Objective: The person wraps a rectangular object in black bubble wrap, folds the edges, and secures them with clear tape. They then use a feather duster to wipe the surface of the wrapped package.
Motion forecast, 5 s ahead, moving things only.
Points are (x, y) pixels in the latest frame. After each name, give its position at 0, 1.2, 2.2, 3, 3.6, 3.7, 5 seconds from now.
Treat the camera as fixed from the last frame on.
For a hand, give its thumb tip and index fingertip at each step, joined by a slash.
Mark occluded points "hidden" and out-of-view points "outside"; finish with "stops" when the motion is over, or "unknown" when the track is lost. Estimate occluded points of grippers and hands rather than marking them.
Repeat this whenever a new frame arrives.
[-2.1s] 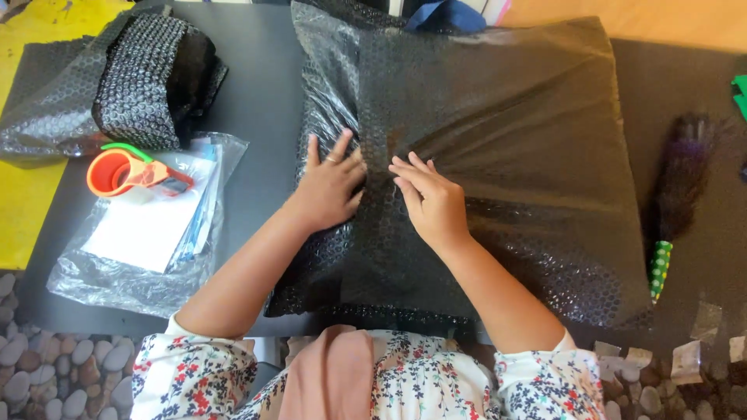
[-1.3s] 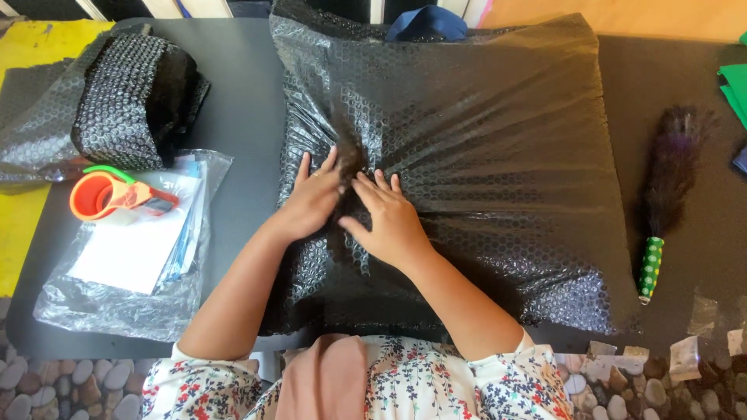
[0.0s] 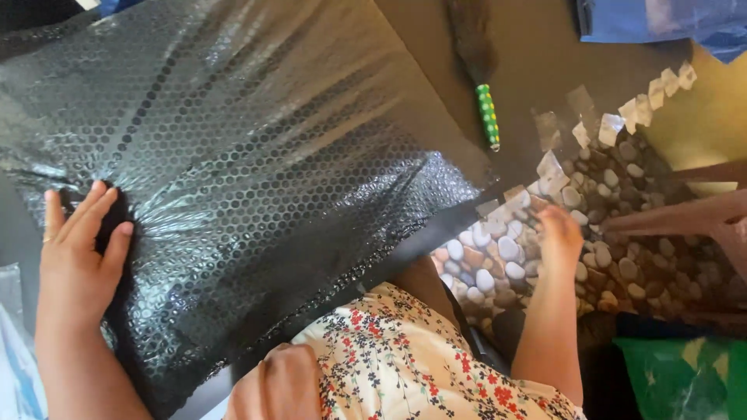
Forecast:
black bubble-wrapped package: (233, 175) (231, 168) (221, 159) (223, 158) (231, 157) stops
piece of clear tape: (519, 201) (27, 201) (64, 180) (59, 178) (60, 165) stops
left hand: (122, 229)/(111, 194) (126, 231)/(119, 202) (115, 232)/(113, 204) (131, 235)/(67, 192) (136, 212)/(86, 172) (136, 212)/(85, 173) (323, 299)/(281, 249)
right hand: (543, 217)/(543, 210) (54, 186)/(46, 171) (94, 179)/(83, 178) (119, 226)/(93, 175) (127, 242)/(100, 174) (144, 250)/(118, 185) (330, 267)/(325, 262)

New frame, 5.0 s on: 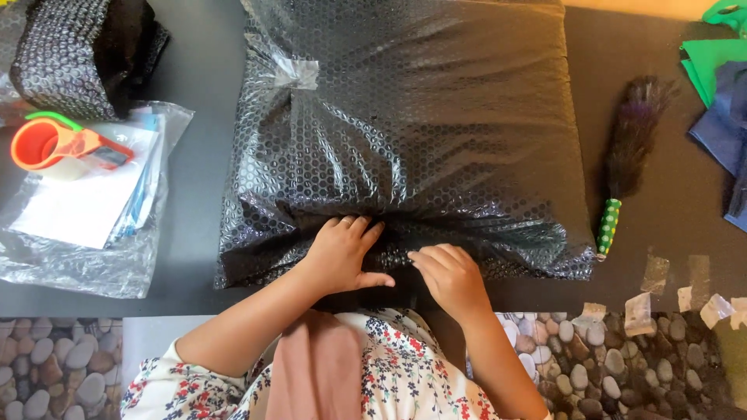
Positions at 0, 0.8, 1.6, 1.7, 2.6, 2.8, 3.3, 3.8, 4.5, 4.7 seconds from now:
black bubble-wrapped package: (403, 134) (402, 125) (410, 112) (411, 112) (411, 111) (413, 116) (415, 108) (406, 110) (398, 109) (398, 104)
piece of clear tape: (591, 315) (591, 315) (591, 315) (591, 315) (591, 315) (591, 315) (598, 315) (447, 232) (418, 169) (421, 175)
left hand: (391, 284)/(380, 225) (359, 254)/(369, 231) (384, 192)/(381, 193) (383, 195)/(382, 193) (416, 223)/(428, 198) (419, 220)/(427, 198) (418, 210)/(425, 190) (399, 203)/(419, 183) (406, 195)/(402, 177) (408, 193)/(402, 180)
right hand: (415, 262)/(412, 257) (462, 225)/(451, 220) (408, 252)/(408, 240) (415, 247)/(424, 224) (492, 245)/(498, 236) (627, 312)/(642, 313) (596, 322)/(605, 328) (447, 233)/(451, 229) (415, 194)/(407, 160) (414, 207)/(410, 201)

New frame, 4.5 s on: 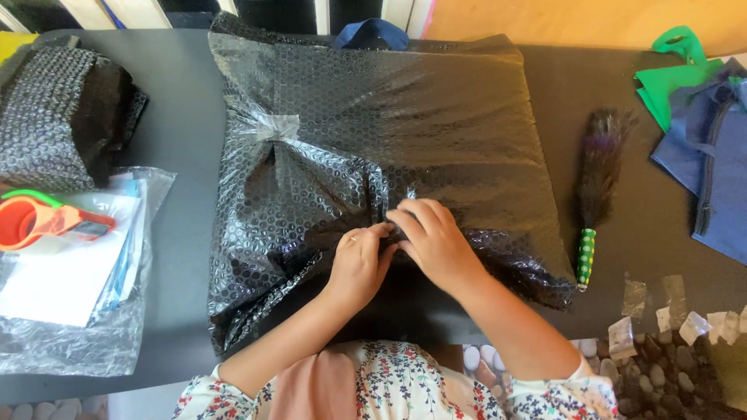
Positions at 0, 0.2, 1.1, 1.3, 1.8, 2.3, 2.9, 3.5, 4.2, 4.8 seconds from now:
black bubble-wrapped package: (379, 163) (379, 160) (390, 157) (386, 160) (415, 133) (414, 138) (415, 140) (417, 129) (418, 130) (405, 149)
piece of clear tape: (403, 222) (407, 230) (406, 233) (447, 206) stops
left hand: (394, 244)/(388, 228) (395, 242)/(388, 232) (277, 266)/(260, 244) (251, 263)/(217, 228) (278, 254)/(273, 213) (269, 282)/(273, 278) (329, 292)/(332, 266) (321, 256)/(306, 244) (304, 227)/(296, 227) (297, 228)/(289, 227)
right hand: (402, 242)/(392, 213) (402, 259)/(397, 252) (401, 252)/(394, 213) (427, 248)/(426, 235) (443, 212)/(442, 185) (339, 263)/(311, 251) (351, 296)/(351, 301) (312, 241)/(319, 242) (508, 234)/(519, 224) (625, 353)/(610, 353)

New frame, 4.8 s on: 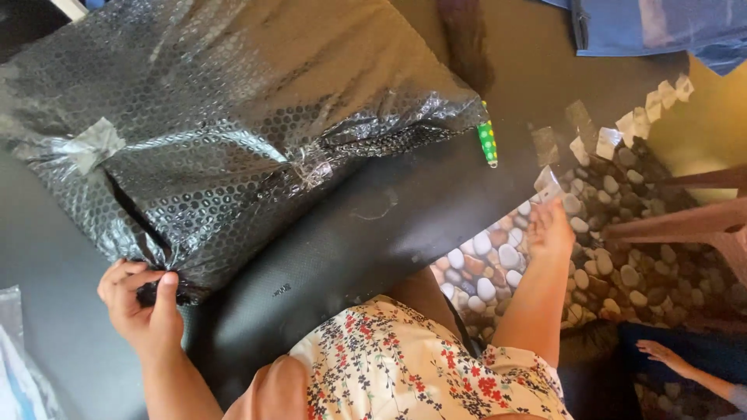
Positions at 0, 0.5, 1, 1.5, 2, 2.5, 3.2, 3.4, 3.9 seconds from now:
black bubble-wrapped package: (239, 123) (233, 112) (208, 111) (190, 108) (208, 106) (208, 109) (195, 139) stops
piece of clear tape: (549, 186) (376, 207) (187, 270) (175, 266) (199, 254) (195, 251) (27, 248) stops
left hand: (169, 273)/(159, 276) (176, 272)/(168, 277) (177, 269)/(169, 272) (175, 268)/(167, 273) (175, 271)/(153, 266) (206, 273)/(176, 250) (242, 266)/(229, 231) (337, 257)/(343, 250) (348, 249)/(351, 241)
right hand: (555, 198)/(545, 204) (407, 196)/(418, 194) (186, 260)/(174, 250) (183, 274)/(171, 270) (208, 271)/(168, 245) (286, 216)/(268, 175) (383, 248)/(402, 190) (387, 236)/(399, 200) (404, 246)/(394, 233)

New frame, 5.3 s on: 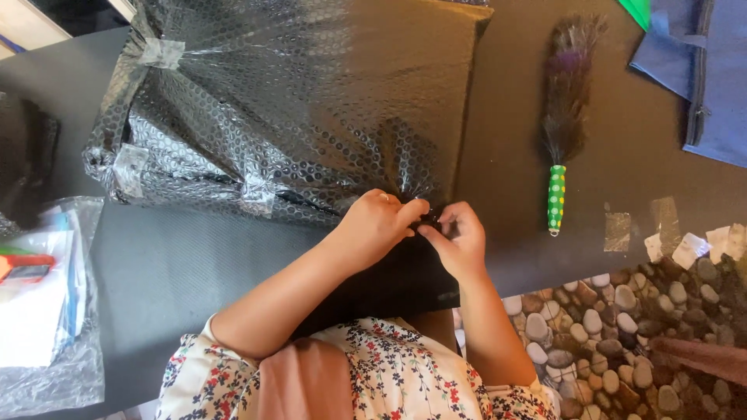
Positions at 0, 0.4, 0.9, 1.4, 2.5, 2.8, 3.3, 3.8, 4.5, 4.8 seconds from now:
black bubble-wrapped package: (292, 111) (297, 106) (309, 96) (292, 99) (276, 110) (274, 113) (270, 118) (274, 118) (271, 125) (205, 168)
piece of clear tape: (690, 251) (690, 251) (690, 251) (717, 242) (387, 221) (384, 222) (390, 222) (397, 221) stops
left hand: (409, 232)/(417, 211) (421, 254)/(434, 227) (425, 262)/(430, 226) (425, 269)/(426, 226) (441, 274)/(434, 252) (441, 277)/(431, 249) (318, 295)/(323, 281) (244, 286)/(243, 279) (247, 290)/(231, 272) (212, 344)/(167, 304)
right hand: (421, 226)/(442, 221) (430, 222)/(443, 215) (672, 281)/(665, 283) (712, 262)/(710, 252) (384, 221)/(387, 196) (384, 228)/(384, 216) (398, 230)/(389, 206) (393, 232)/(392, 207) (407, 220)/(433, 189) (378, 232)/(378, 220)

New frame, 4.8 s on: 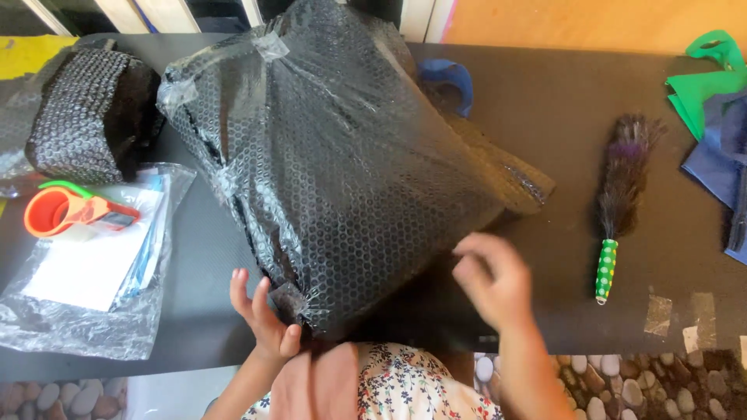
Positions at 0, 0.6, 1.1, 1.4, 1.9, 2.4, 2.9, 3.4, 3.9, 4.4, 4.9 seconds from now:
black bubble-wrapped package: (338, 169) (351, 169) (441, 165) (441, 175) (417, 175) (400, 175) (402, 181) (402, 181) (408, 184) (398, 183) (401, 184)
left hand: (293, 328)/(264, 281) (339, 325)/(313, 273) (246, 218)/(196, 182) (297, 258)/(260, 212) (270, 216)/(246, 186) (321, 259)/(279, 216) (383, 241)/(385, 234) (390, 252)/(392, 256) (400, 291)/(402, 238) (394, 256)/(396, 255) (412, 278)/(443, 272)
right hand: (461, 261)/(461, 250) (501, 216)/(509, 235) (353, 361)/(342, 293) (336, 335)/(311, 302) (594, 220)/(611, 208) (531, 303)/(549, 287) (442, 325)/(426, 316) (477, 175)/(488, 171) (465, 273)/(497, 243) (550, 242)/(551, 242) (506, 272)/(530, 245)

